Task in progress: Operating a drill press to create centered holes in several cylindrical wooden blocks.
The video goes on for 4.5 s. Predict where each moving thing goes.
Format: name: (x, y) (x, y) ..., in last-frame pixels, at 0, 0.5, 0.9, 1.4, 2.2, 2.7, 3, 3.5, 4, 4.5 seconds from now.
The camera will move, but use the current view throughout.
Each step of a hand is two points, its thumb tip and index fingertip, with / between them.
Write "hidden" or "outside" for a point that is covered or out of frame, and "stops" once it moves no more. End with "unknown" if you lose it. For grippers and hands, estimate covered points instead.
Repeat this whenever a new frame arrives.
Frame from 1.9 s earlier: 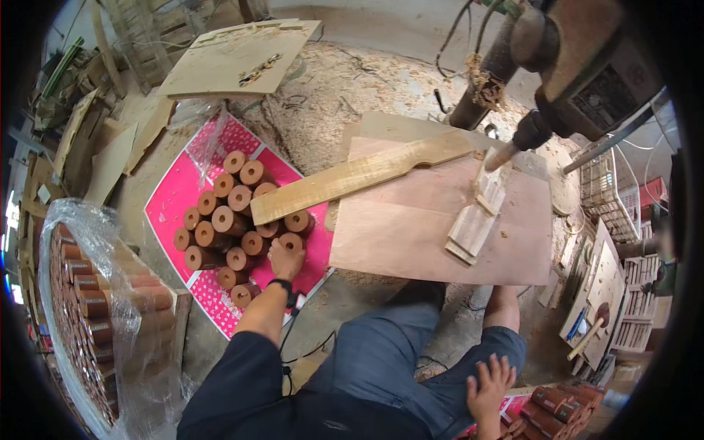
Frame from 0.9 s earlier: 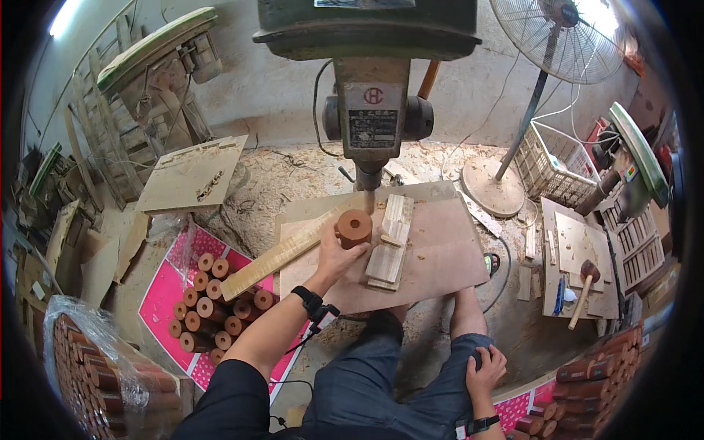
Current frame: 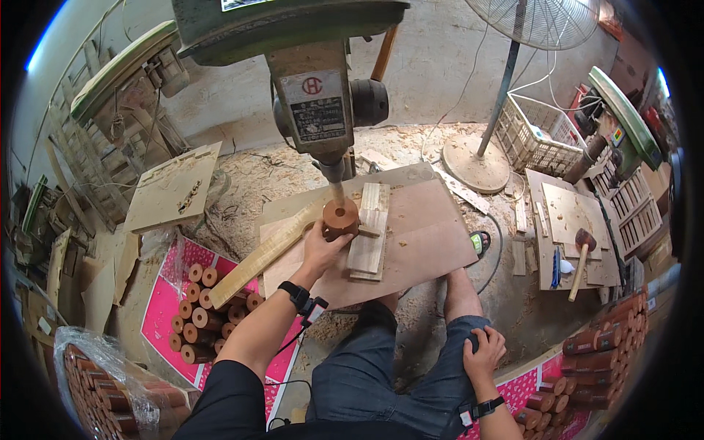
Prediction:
long notched wooden plank: (267, 254) (267, 254) (276, 268) (335, 276) stops
orange drill press feed handle: (384, 54) (384, 54) (384, 54) (384, 54) (413, 82) (412, 156) (407, 157) (404, 118) (396, 65) hidden
left hand: (351, 237)/(332, 219) (328, 244)/(315, 217) (242, 312)/(233, 319) (352, 335)/(348, 334) (354, 336)/(336, 323) (355, 336)/(338, 326) stops
right hand: (470, 343)/(477, 334) (470, 343)/(477, 334) (469, 338)/(476, 327) (450, 119)/(445, 118) (466, 51)/(436, 71) (435, 182)/(431, 154) (408, 174)/(408, 178) (416, 42)/(403, 46) (448, 24)/(429, 9) (395, 56)/(389, 56)

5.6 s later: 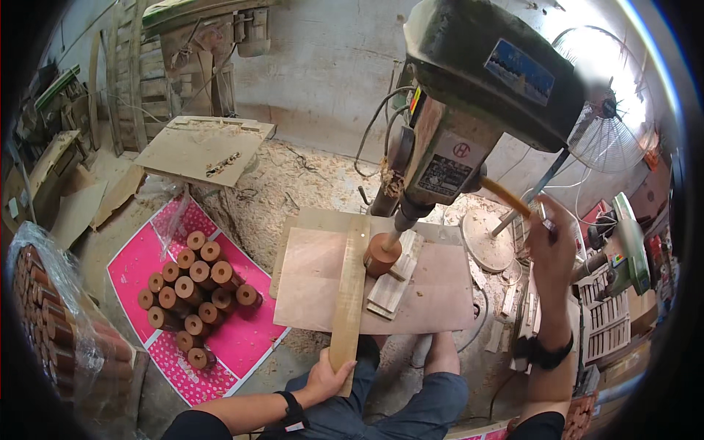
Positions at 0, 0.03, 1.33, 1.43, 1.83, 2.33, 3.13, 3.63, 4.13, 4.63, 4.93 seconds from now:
brown cylindrical wooden block: (382, 254) (382, 254) (382, 253) (383, 251) (354, 306) outside outside outside outside hidden hidden
orange drill press feed handle: (508, 198) (515, 192) (493, 137) stops
right hand: (539, 211)/(536, 203) (546, 200)/(544, 192) (484, 392)/(483, 387) (492, 400)/(490, 396) (419, 406)/(440, 379) outside outside outside outside outside (428, 319)/(428, 308)

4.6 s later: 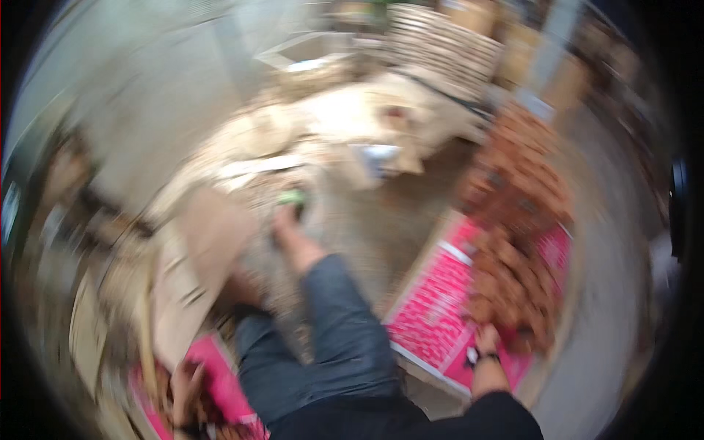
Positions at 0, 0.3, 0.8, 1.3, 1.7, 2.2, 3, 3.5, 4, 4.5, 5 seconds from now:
brown cylindrical wooden block: (201, 436) (201, 436) (214, 435) (198, 421) (181, 404) (153, 371) (148, 285) (150, 277) (153, 269) stops
long notched wooden plank: (144, 330) (144, 330) (144, 330) (144, 330) (144, 330) (144, 330) (144, 330) (144, 330) (144, 330) (156, 323) (191, 313)
left hand: (206, 364)/(200, 357) (219, 398)/(211, 395) (227, 423)/(224, 429) (222, 414)/(218, 414) (231, 417)/(224, 414) (175, 379)/(146, 365) (169, 292)/(147, 284) (170, 274)/(148, 278) (172, 271)/(154, 272) (154, 365)/(154, 373) (211, 334)/(220, 335)
right hand: (463, 295)/(466, 293) (200, 271)/(197, 264) (372, 265)/(371, 263) (408, 316)/(413, 313) (289, 362)/(285, 345) (317, 261)/(318, 240) (320, 277)/(321, 264) (318, 277)/(319, 265) (318, 277)/(318, 265) (318, 274)/(320, 262) (117, 142)/(130, 137)

